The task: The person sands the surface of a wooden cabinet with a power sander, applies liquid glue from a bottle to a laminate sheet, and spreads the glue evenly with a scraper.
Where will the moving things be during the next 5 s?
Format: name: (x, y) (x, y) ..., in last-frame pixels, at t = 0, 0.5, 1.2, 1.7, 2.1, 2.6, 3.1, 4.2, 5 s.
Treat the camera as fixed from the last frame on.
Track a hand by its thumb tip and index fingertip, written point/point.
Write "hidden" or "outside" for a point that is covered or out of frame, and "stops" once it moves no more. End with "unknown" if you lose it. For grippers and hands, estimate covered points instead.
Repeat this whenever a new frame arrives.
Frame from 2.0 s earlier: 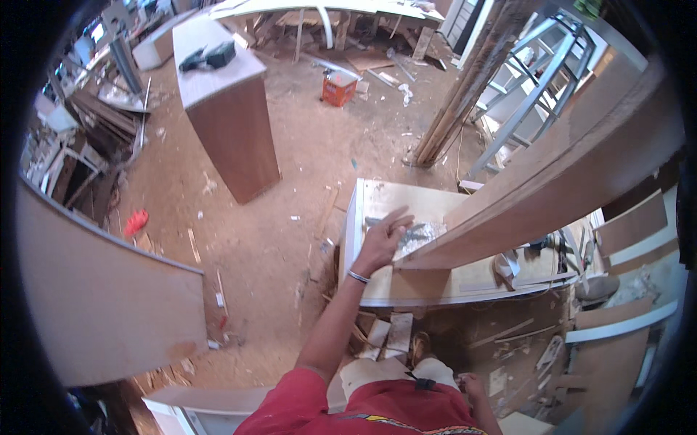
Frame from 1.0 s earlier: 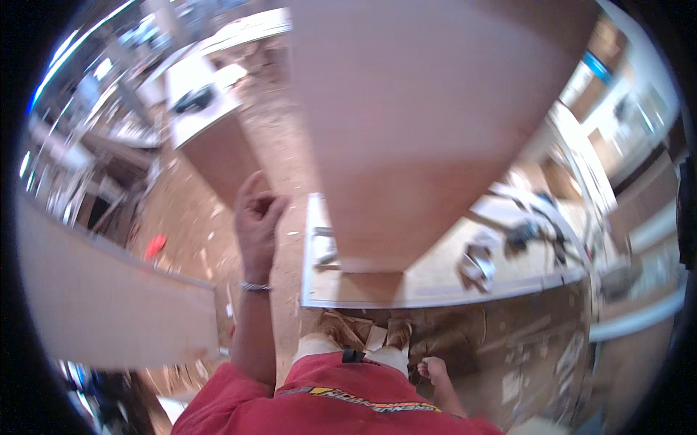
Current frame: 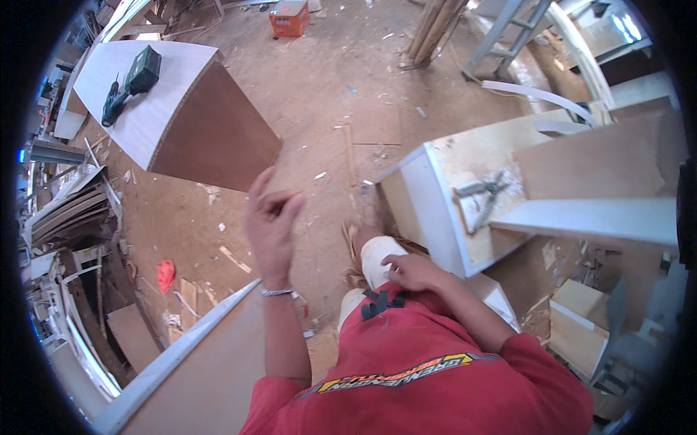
clear plastic bottle of yellow glue: hidden hidden outside outside outside outside outside outside (328, 234)
flat white glue scraper: hidden hidden hidden outside outside outside hidden outside (145, 248)
left hand: (301, 199)/(274, 173) outside outside outside outside outside outside outside (308, 197)/(315, 248)
right hand: (388, 275)/(385, 264) (329, 39)/(332, 39) (337, 26)/(344, 29) outside outside/(248, 0) outside outside outside (139, 237)/(143, 245)

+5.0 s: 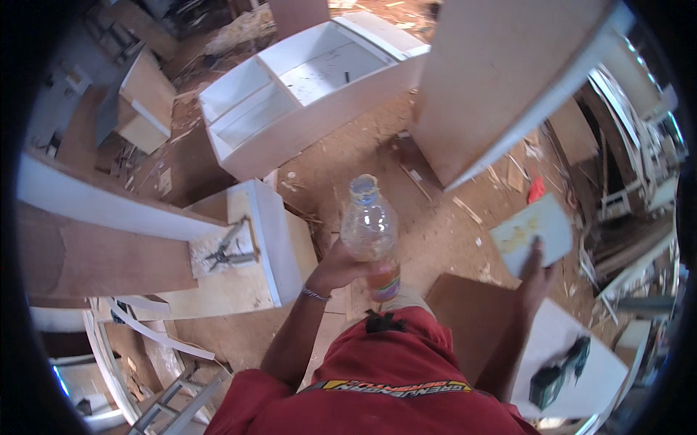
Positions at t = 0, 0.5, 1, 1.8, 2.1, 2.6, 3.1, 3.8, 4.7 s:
clear plastic bottle of yellow glue: (372, 239) (213, 106) (138, 165) (90, 168) (92, 150) (96, 111) (96, 93) (108, 72) (109, 74)
flat white glue scraper: (531, 235) (314, 61) (231, 82) (158, 125) (111, 106) (146, 85) (172, 67) (155, 37) (129, 50)
left hand: (386, 272)/(384, 229) (213, 95)/(215, 97) (123, 145)/(128, 154) (90, 148)/(87, 164) (92, 142)/(92, 140) (97, 109)/(97, 107) (100, 93)/(101, 90) (111, 70)/(111, 69) (110, 67)/(107, 71)
right hand: (543, 242)/(542, 234) (357, 88)/(363, 90) (257, 85)/(262, 88) (181, 129)/(186, 128) (131, 113)/(131, 115) (167, 95)/(170, 96) (192, 74)/(197, 75) (161, 38)/(163, 38) (131, 50)/(134, 50)

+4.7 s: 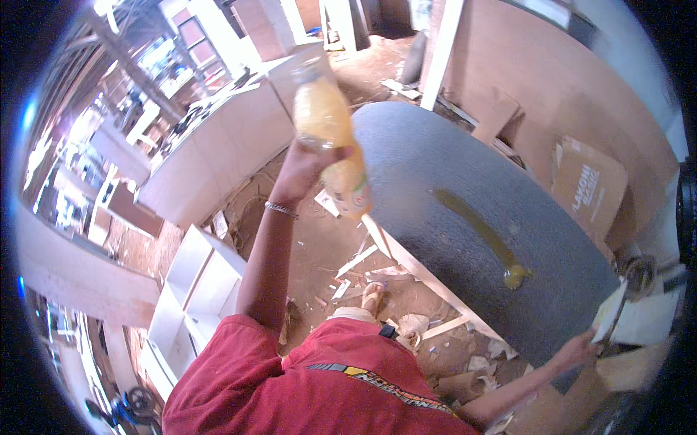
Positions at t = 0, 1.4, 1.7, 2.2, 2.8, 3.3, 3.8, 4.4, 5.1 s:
clear plastic bottle of yellow glue: (332, 141) (166, 188) (150, 141) (166, 131) hidden hidden hidden hidden hidden
flat white glue scraper: (610, 313) (283, 197) (249, 131) (258, 219) (255, 252) (282, 240) (367, 261) (576, 300) (527, 232)
dark grey laminate sheet: (474, 223) (474, 223) (474, 223) (474, 223) (474, 223) (474, 223) (422, 185) (462, 210) (437, 176)
left hand: (347, 149)/(343, 130) (166, 180)/(166, 184) (153, 136)/(150, 138) (165, 135)/(163, 129) (232, 134)/(236, 131) (312, 136)/(321, 145) (339, 120)/(345, 127) (353, 135)/(355, 137) (373, 124)/(380, 129)
right hand: (594, 322)/(594, 330) (285, 194)/(289, 192) (249, 134)/(256, 133) (251, 221)/(262, 220) (253, 251)/(261, 258) (269, 243)/(281, 244) (354, 259)/(374, 274) (577, 301)/(584, 305) (528, 232)/(539, 232)

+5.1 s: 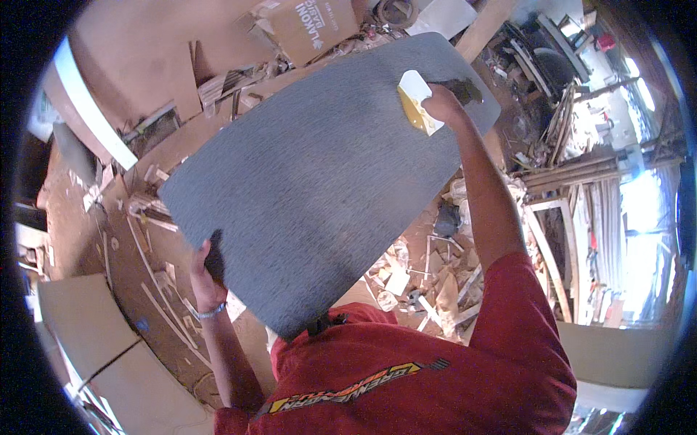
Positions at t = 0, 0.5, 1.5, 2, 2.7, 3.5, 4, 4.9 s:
flat white glue scraper: (420, 102) (326, 128) (127, 187) (322, 161) (341, 126) (241, 213) (238, 241) (281, 310)
dark grey laminate sheet: (332, 169) (166, 274) (182, 288) (203, 237) (210, 230) (272, 207) (315, 211) (322, 273)
left hand: (210, 241)/(214, 231) (219, 241)/(215, 220) (222, 239)/(204, 212) (230, 227)/(226, 218) (238, 228)/(228, 221) (293, 282)/(288, 271) (300, 299)/(293, 304) (375, 275)/(369, 265)
right hand: (427, 103)/(423, 91) (329, 125)/(331, 110) (131, 190)/(136, 166) (327, 169)/(335, 148) (348, 143)/(350, 129) (269, 221)/(266, 207) (264, 252)/(257, 240) (316, 311)/(293, 300)

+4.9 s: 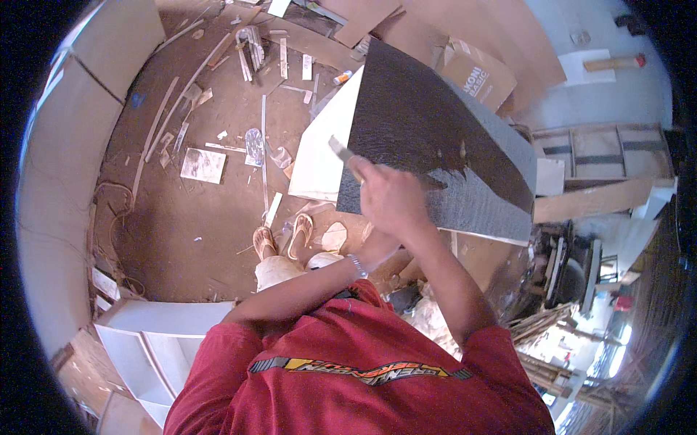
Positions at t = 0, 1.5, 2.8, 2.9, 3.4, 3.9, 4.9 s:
flat white glue scraper: (346, 159) (377, 207) (411, 246) (449, 201) (490, 165) (462, 237) (461, 254)
dark grey laminate sheet: (441, 152) (444, 159) (439, 160) (446, 156) (458, 167) (451, 167) (466, 177)
left hand: (410, 224)/(408, 216) (452, 228)/(445, 232) (466, 231)/(463, 231) (469, 226)/(466, 231) (473, 226)/(471, 236) (478, 227)/(463, 232) (494, 233)/(489, 242)
right hand: (371, 186)/(363, 163) (406, 214)/(391, 203) (443, 245)/(430, 232) (473, 219)/(461, 204) (499, 178)/(492, 167) (481, 244)/(475, 232) (479, 255)/(472, 247)

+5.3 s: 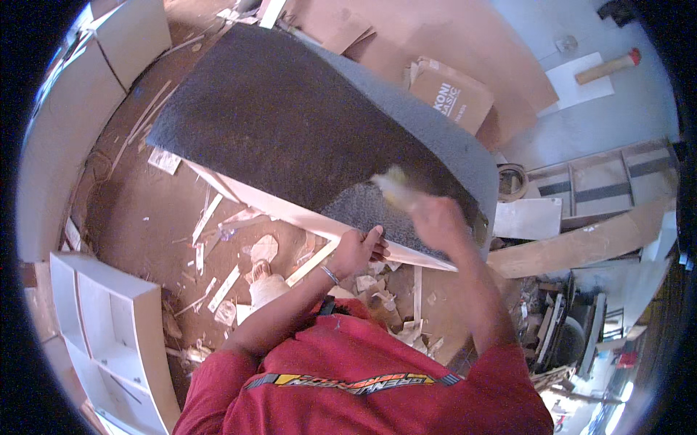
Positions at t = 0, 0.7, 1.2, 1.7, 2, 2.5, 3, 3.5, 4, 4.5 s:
flat white glue scraper: (395, 190) (323, 234) (439, 201) (393, 153) (343, 161) (283, 194) (369, 160) (377, 197) (395, 153) (461, 193)
dark grey laminate sheet: (338, 141) (391, 172) (413, 182) (362, 159) (351, 149) (326, 144) (342, 151) (373, 159) (381, 168) (373, 176)
left hand: (383, 224)/(386, 247) (408, 246)/(403, 253) (369, 240)/(371, 252) (335, 214)/(337, 229) (344, 204)/(349, 223) (354, 228)/(352, 235) (380, 234)/(385, 247) (406, 242)/(402, 246) (403, 243)/(403, 257) (411, 243)/(414, 258)
right hand: (422, 202)/(415, 184) (353, 255)/(348, 241) (449, 231)/(448, 204) (417, 175)/(404, 153) (366, 173)/(356, 161) (314, 209)/(307, 200) (388, 181)/(380, 169) (398, 220)/(384, 203) (417, 167)/(408, 160) (468, 199)/(460, 187)

